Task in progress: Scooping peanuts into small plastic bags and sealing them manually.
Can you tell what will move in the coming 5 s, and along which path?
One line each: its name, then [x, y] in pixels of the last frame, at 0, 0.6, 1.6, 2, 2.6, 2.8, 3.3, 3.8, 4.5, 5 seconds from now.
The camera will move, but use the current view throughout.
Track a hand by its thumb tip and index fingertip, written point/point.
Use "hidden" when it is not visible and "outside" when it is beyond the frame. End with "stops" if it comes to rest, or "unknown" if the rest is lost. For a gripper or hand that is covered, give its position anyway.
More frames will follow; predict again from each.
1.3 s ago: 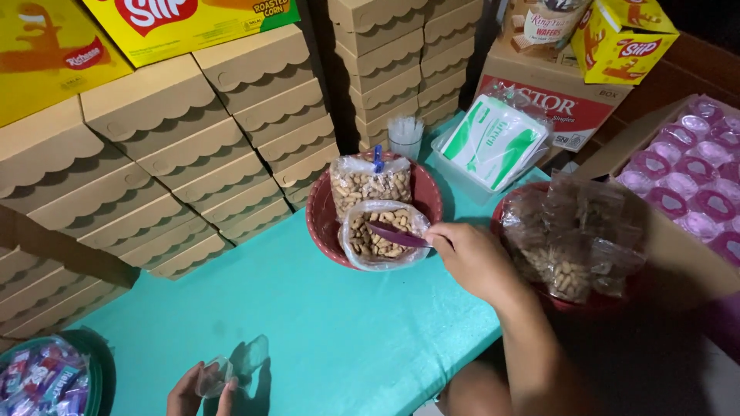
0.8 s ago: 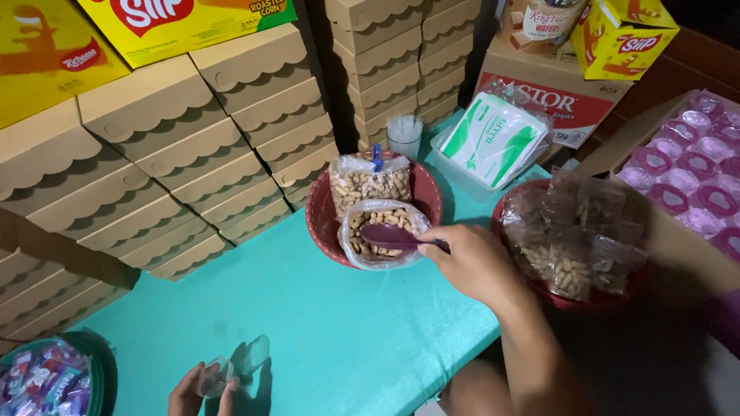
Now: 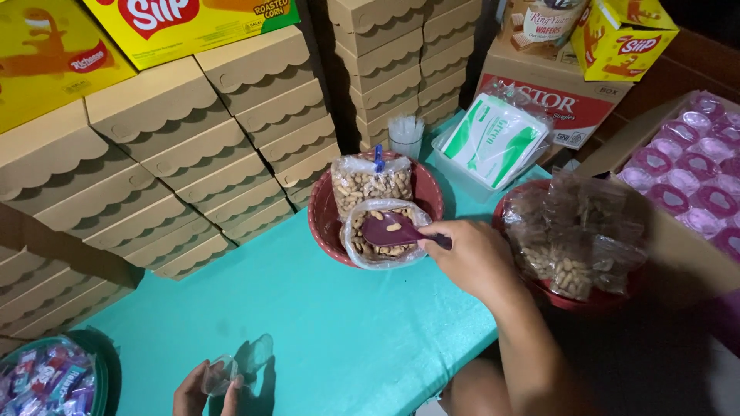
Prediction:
purple plastic spoon: [395, 231] [402, 233] [217, 355] [215, 356] [371, 231] [399, 234] [380, 231] [396, 227] [344, 257] [211, 365]
small clear lidded plastic cup: [221, 374] [216, 375] [202, 395] [206, 393] [222, 379] [224, 375] [225, 385] [228, 382] [223, 383] [206, 399]
left hand: [240, 378]/[209, 360] [236, 378]/[204, 364] [222, 397]/[192, 373] [224, 398]/[195, 374] [237, 385]/[210, 365] [242, 382]/[214, 362] [245, 388]/[212, 369] [246, 386]/[215, 368] [243, 389]/[209, 366] [226, 403]/[193, 376]
right hand: [423, 244]/[422, 233] [429, 246]/[429, 232] [263, 350]/[247, 343] [262, 353]/[245, 344] [410, 248]/[405, 230] [433, 249]/[428, 234] [405, 245]/[397, 232] [422, 240]/[419, 230] [388, 272]/[382, 259] [258, 367]/[242, 354]

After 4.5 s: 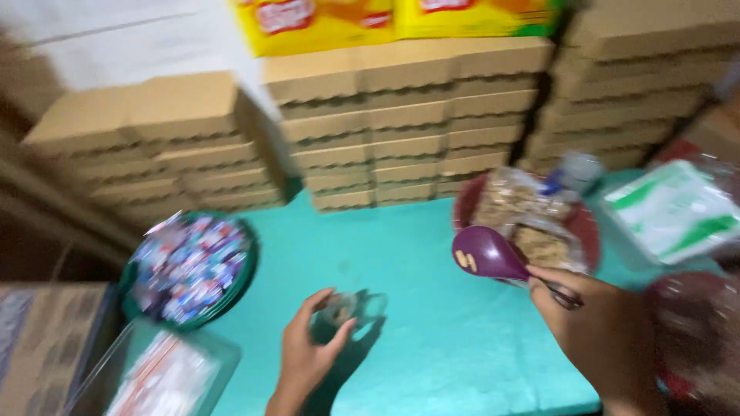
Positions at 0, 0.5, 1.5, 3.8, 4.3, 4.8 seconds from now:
purple plastic spoon: [495, 255] [354, 289] [447, 259] [551, 259] [548, 251] [548, 249]
small clear lidded plastic cup: [339, 310] [329, 314] [334, 309] hidden [327, 311] [324, 311]
right hand: [538, 286]/[531, 272] [392, 310]/[385, 293] [485, 289]/[481, 272] [581, 282]/[576, 275] [576, 277]/[571, 266] [575, 277]/[573, 265]

